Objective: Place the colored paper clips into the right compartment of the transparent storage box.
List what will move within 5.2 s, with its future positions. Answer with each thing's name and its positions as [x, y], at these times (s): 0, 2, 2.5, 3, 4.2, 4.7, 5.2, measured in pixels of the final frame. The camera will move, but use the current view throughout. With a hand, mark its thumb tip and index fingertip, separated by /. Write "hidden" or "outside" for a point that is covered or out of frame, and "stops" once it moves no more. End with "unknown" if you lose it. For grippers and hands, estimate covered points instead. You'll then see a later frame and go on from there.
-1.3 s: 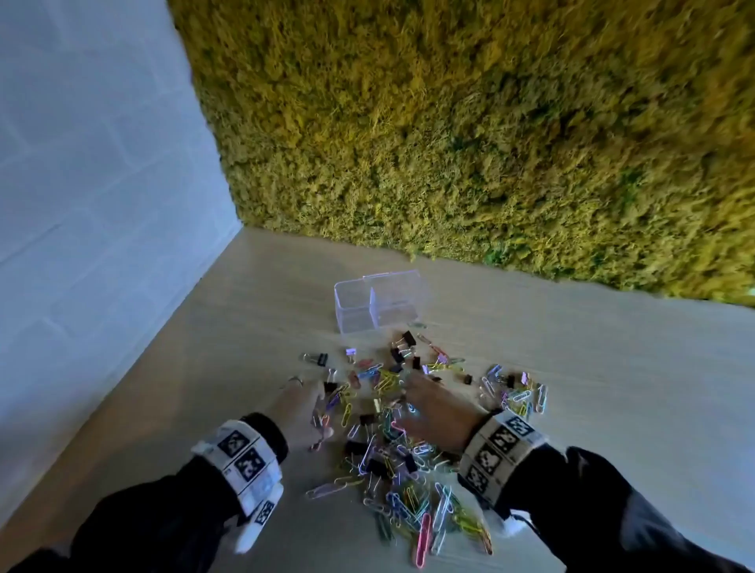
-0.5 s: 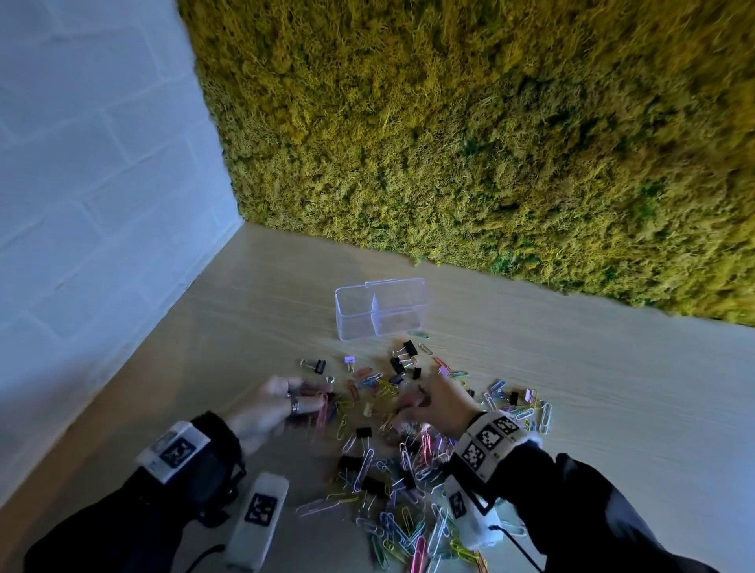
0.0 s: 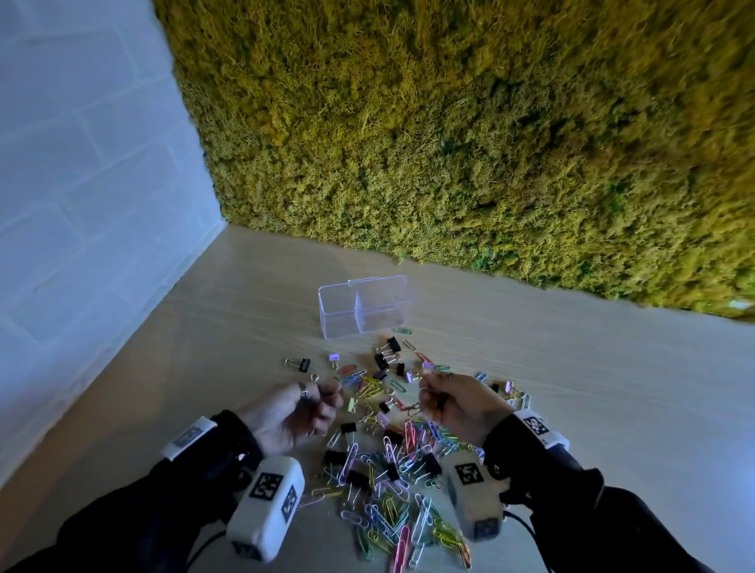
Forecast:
bunch of colored paper clips: [320, 404] [325, 417] [314, 435] [301, 453] [330, 305] [334, 306] [341, 304]
bunch of colored paper clips: [427, 376] [448, 398] hidden hidden [405, 250] [392, 274] [386, 312]
left hand: [328, 396]/[339, 390] [332, 405]/[340, 416] unknown
right hand: [423, 376]/[419, 375] [434, 395]/[452, 408] [370, 455]/[368, 434] [378, 441]/[390, 449] [405, 237]/[409, 244] [394, 267]/[387, 272] [394, 287]/[381, 285]

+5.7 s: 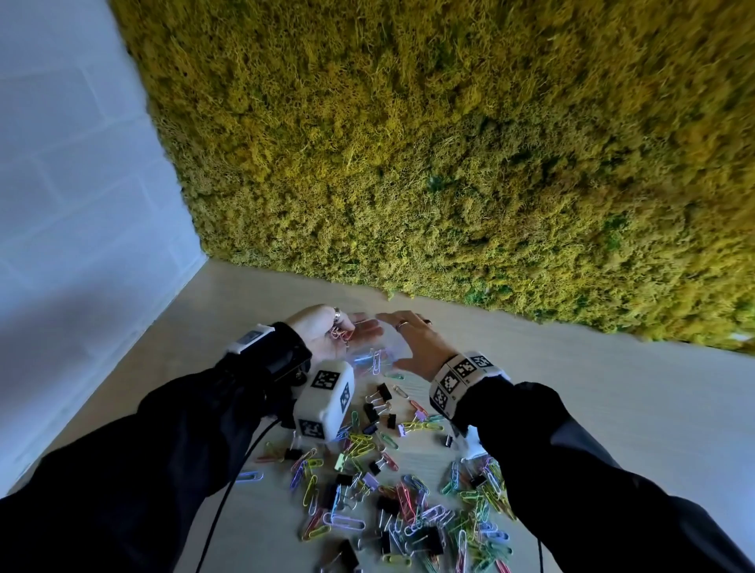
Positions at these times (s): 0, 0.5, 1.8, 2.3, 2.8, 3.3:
transparent two-compartment storage box: [367, 350] [368, 351] [356, 361] stops
bunch of colored paper clips: [341, 334] [380, 374] stops
left hand: [353, 328]/[369, 321] [360, 320]/[369, 310] [324, 341]/[342, 330] [330, 341]/[344, 320] [256, 489]/[270, 436] [268, 455]/[271, 451]
right hand: [389, 364]/[378, 314] [391, 360]/[388, 321] [383, 351]/[382, 352] [376, 389]/[382, 398] [306, 498]/[325, 437] [308, 476]/[317, 450]

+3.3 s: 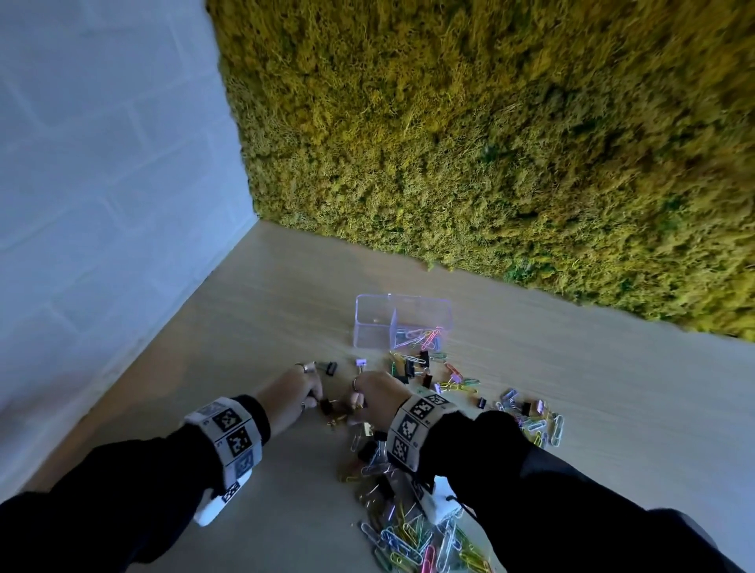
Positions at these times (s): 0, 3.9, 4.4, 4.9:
small bunch of colored paper clips: hidden [399, 531] [456, 387] [424, 328]
left hand: [314, 398]/[315, 396] [352, 460]/[349, 451] unknown
right hand: [350, 419]/[358, 399] [397, 543]/[407, 513] [444, 398]/[457, 416] [431, 306]/[431, 298]

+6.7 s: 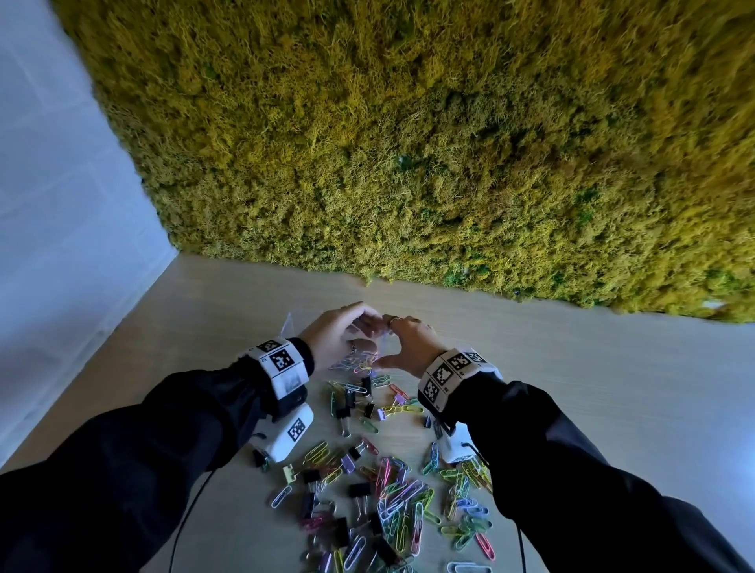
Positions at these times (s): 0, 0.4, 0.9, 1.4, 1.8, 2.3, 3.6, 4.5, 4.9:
left hand: [367, 348]/[380, 327] [308, 363]/[331, 311] [312, 372]/[333, 319] [313, 374]/[336, 322] [313, 374]/[334, 321] [313, 375]/[336, 322] [339, 498]/[346, 444] [300, 416]/[305, 420] [329, 387]/[348, 392]
right hand: [370, 362]/[380, 329] [373, 361]/[363, 326] [367, 373]/[347, 349] [381, 365]/[363, 360] [365, 368]/[363, 356] [378, 371]/[362, 355] [416, 438]/[399, 405] [369, 406]/[361, 408] [411, 397]/[410, 391]

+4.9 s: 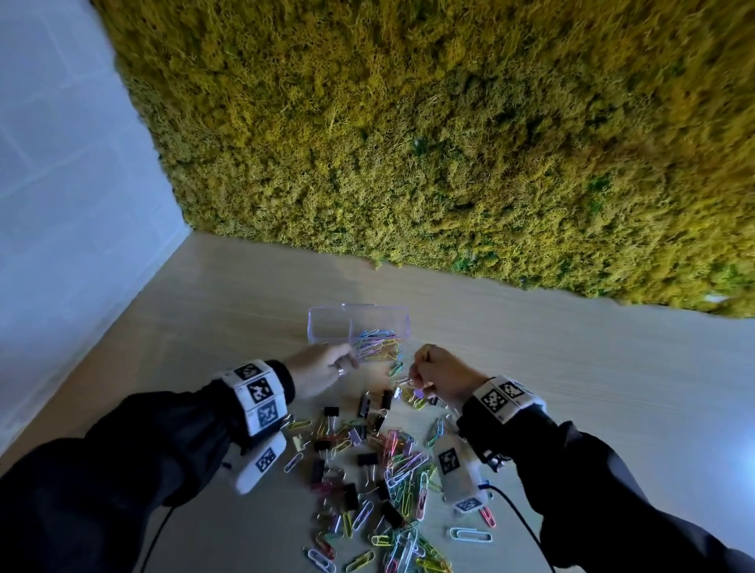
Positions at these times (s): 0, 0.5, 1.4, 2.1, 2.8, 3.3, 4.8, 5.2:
bunch of green and blue paper clips: hidden hidden hidden hidden hidden hidden [466, 458] [469, 475]
left hand: [341, 362]/[359, 368] [390, 368]/[390, 365] [397, 364]/[397, 368] [396, 354]/[396, 370] [385, 371]/[400, 384] [399, 394]/[405, 380] [433, 480]/[401, 465] unknown
right hand: [419, 376]/[418, 369] [430, 354]/[427, 363] [415, 390]/[420, 381] [439, 353]/[455, 360] [428, 396]/[435, 403] [477, 343]/[478, 359] [444, 480]/[438, 449] [455, 490]/[462, 431]

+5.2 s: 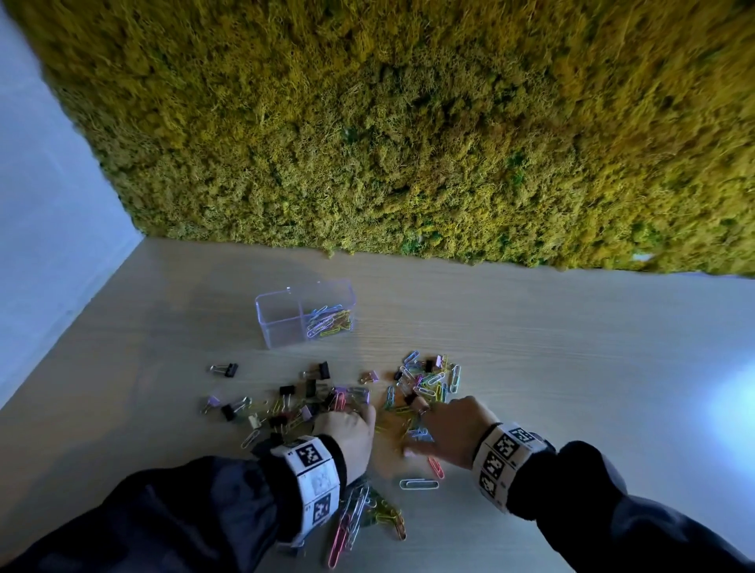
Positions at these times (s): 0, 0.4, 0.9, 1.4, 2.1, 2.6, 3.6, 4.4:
transparent two-compartment storage box: [306, 313] [306, 313] [306, 313] [306, 313] [310, 316] [334, 318] [325, 318] [318, 318]
handful of colored paper clips: hidden [360, 399] [276, 335] [269, 320] [307, 290] [331, 317] [328, 326] [328, 326]
bunch of green and blue paper clips: [418, 432] [397, 411] [317, 280] [320, 298] [323, 322] hidden hidden hidden
right hand: [403, 446]/[411, 395] [421, 420]/[402, 401] [329, 277]/[330, 273] [317, 299]/[316, 285] [334, 318]/[333, 288] [335, 320]/[332, 285] [337, 321]/[343, 299] [340, 321]/[335, 287]

